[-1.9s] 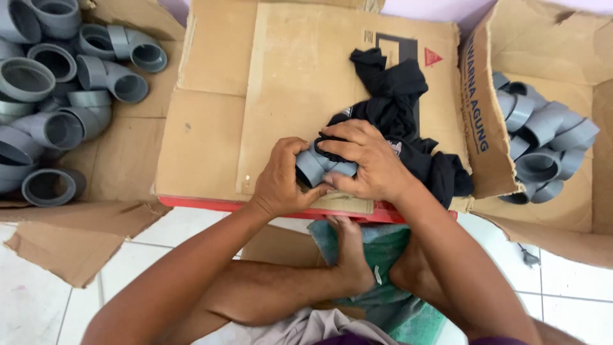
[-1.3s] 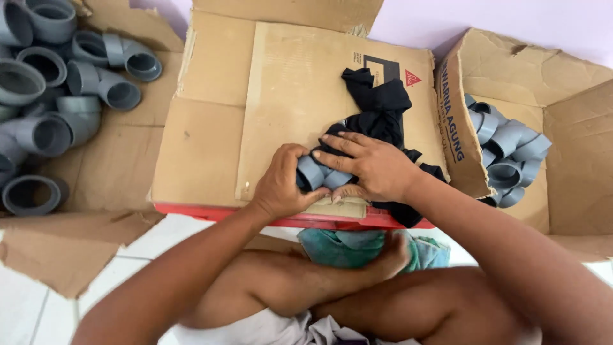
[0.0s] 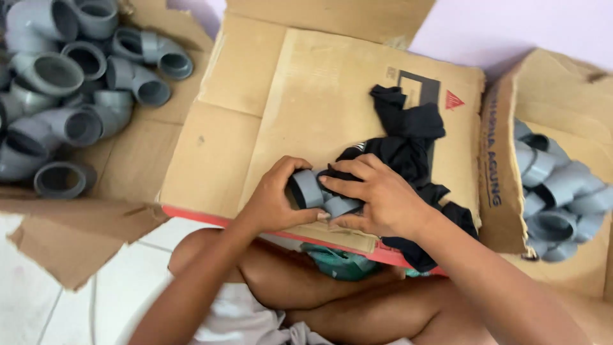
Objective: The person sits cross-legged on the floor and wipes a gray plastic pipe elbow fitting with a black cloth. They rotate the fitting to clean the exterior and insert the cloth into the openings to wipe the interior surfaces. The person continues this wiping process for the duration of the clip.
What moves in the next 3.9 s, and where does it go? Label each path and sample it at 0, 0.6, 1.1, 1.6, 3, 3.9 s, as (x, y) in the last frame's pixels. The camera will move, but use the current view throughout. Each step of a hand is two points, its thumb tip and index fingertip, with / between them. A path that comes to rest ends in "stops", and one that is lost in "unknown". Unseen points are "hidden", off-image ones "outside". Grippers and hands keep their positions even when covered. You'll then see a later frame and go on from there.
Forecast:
gray plastic pipe elbow: (324, 191) (333, 186) (332, 181) (342, 185) (324, 189) (333, 178)
black cloth with white print: (404, 163) (406, 158) (398, 153) (412, 150) (412, 167) (418, 166)
left hand: (325, 215)/(309, 169) (332, 211)/(325, 163) (333, 206)/(318, 162) (335, 207)/(329, 177) (332, 218)/(339, 182) (337, 213)/(330, 176)
right hand: (331, 221)/(322, 180) (333, 215)/(333, 189) (335, 200)/(350, 184) (366, 197)/(375, 185) (344, 216)/(335, 196) (356, 180)/(358, 168)

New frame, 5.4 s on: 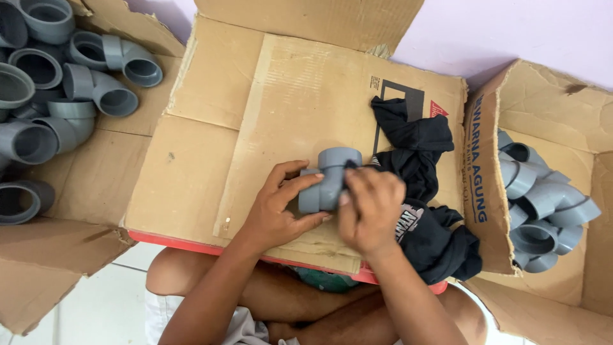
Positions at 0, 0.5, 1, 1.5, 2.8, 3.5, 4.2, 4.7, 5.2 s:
black cloth with white print: (414, 177) (407, 179) (408, 180) (410, 181) (406, 181) (403, 182) (405, 181) (406, 181) (400, 184)
left hand: (325, 213)/(321, 174) (321, 208)/(320, 173) (323, 207)/(322, 176) (327, 214)/(324, 181) (327, 217)/(320, 185) (329, 219)/(318, 178) (325, 220)/(324, 189) (321, 212)/(311, 168) (322, 224)/(310, 170)
right hand: (346, 194)/(345, 175) (327, 214)/(319, 196) (332, 216)/(321, 200) (342, 207)/(335, 191) (331, 220)/(323, 205) (328, 226)/(316, 211) (340, 205)/(335, 186) (349, 207)/(349, 182) (332, 226)/(326, 207)

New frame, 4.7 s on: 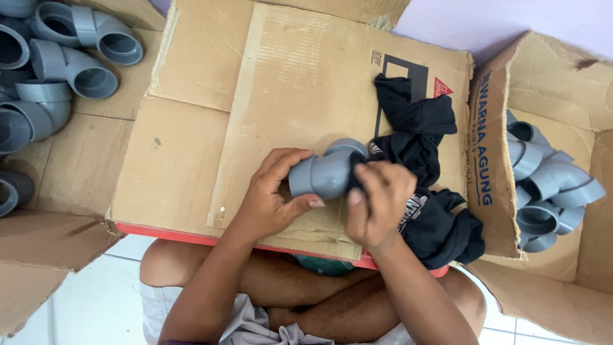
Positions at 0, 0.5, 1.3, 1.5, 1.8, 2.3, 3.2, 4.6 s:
left hand: (324, 199)/(312, 151) (325, 211)/(311, 154) (321, 203)/(318, 157) (323, 211)/(322, 166) (327, 208)/(330, 176) (326, 211)/(314, 157) (325, 195)/(319, 153) (323, 202)/(295, 154)
right hand: (354, 193)/(354, 167) (335, 214)/(328, 193) (334, 221)/(317, 212) (354, 211)/(349, 190) (358, 187)/(357, 162) (331, 204)/(340, 188) (337, 199)/(342, 182) (334, 217)/(320, 200)

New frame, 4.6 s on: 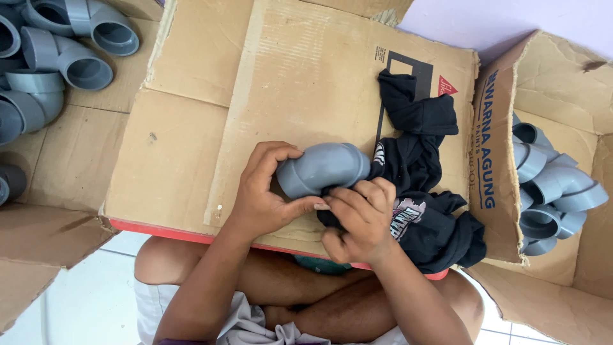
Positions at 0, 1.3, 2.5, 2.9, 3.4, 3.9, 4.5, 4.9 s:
gray plastic pipe elbow: (324, 167) (336, 181) (334, 181) (325, 165) (326, 163) (315, 163) stops
left hand: (325, 203)/(297, 153) (332, 205)/(335, 179) (333, 209)/(323, 171) (324, 193)/(308, 149) (324, 193)/(306, 145) (301, 185)/(312, 159) (310, 175)/(313, 155) (314, 181)/(313, 153)
right hand: (335, 218)/(322, 201) (371, 178)/(373, 158) (360, 176)/(365, 163) (335, 192)/(330, 192) (331, 206)/(317, 200) (326, 202)/(333, 189) (320, 196)/(335, 175) (331, 190)/(349, 162)

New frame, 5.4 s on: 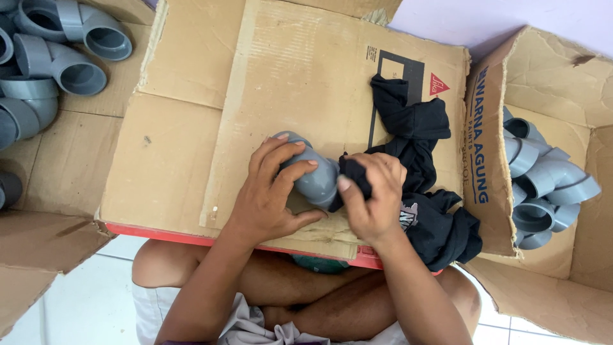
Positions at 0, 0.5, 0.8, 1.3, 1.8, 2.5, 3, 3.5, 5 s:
gray plastic pipe elbow: (309, 172) (305, 172) (308, 175) (310, 175) (307, 175) (309, 180) (310, 174) (316, 162) (322, 168)
left hand: (328, 210)/(318, 162) (325, 212)/(313, 160) (329, 213)/(319, 163) (329, 211)/(322, 164) (323, 210)/(316, 171) (330, 229)/(325, 177) (332, 223)/(324, 175) (315, 207)/(311, 165) (318, 213)/(318, 175)
right hand: (341, 181)/(346, 159) (323, 209)/(326, 183) (338, 192)/(339, 166) (338, 199)/(337, 173) (331, 207)/(333, 184) (335, 198)/(329, 179) (325, 217)/(325, 197) (315, 219)/(311, 205) (319, 232)/(306, 215)

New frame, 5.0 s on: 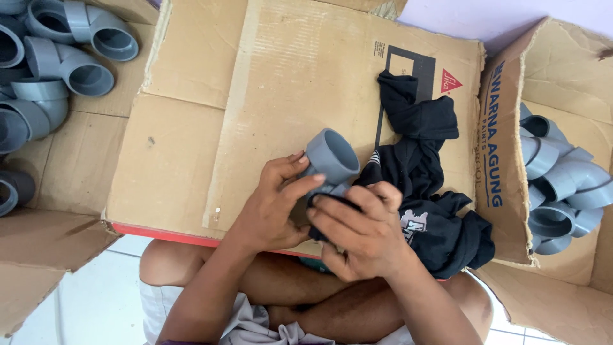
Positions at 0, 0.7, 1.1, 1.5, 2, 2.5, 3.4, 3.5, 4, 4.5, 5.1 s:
gray plastic pipe elbow: (326, 170) (323, 173) (320, 171) (320, 174) (317, 182) (321, 180) (325, 179) (326, 180) (324, 183) (324, 182) (319, 182)
left hand: (322, 215)/(321, 177) (329, 220)/(327, 189) (319, 217)/(324, 178) (323, 228)/(324, 193) (324, 216)/(310, 193) (328, 214)/(308, 165) (315, 201)/(322, 175) (315, 204)/(322, 180) (325, 208)/(326, 175) (327, 208)/(324, 187) (329, 198)/(306, 198)
right hand: (321, 236)/(309, 219) (341, 210)/(341, 186) (354, 189)/(349, 179) (345, 202)/(338, 185) (339, 194)/(338, 175) (334, 189)/(350, 185) (327, 213)/(329, 199) (345, 198)/(345, 179) (330, 223)/(324, 206) (353, 188)/(355, 170) (348, 200)/(358, 173)

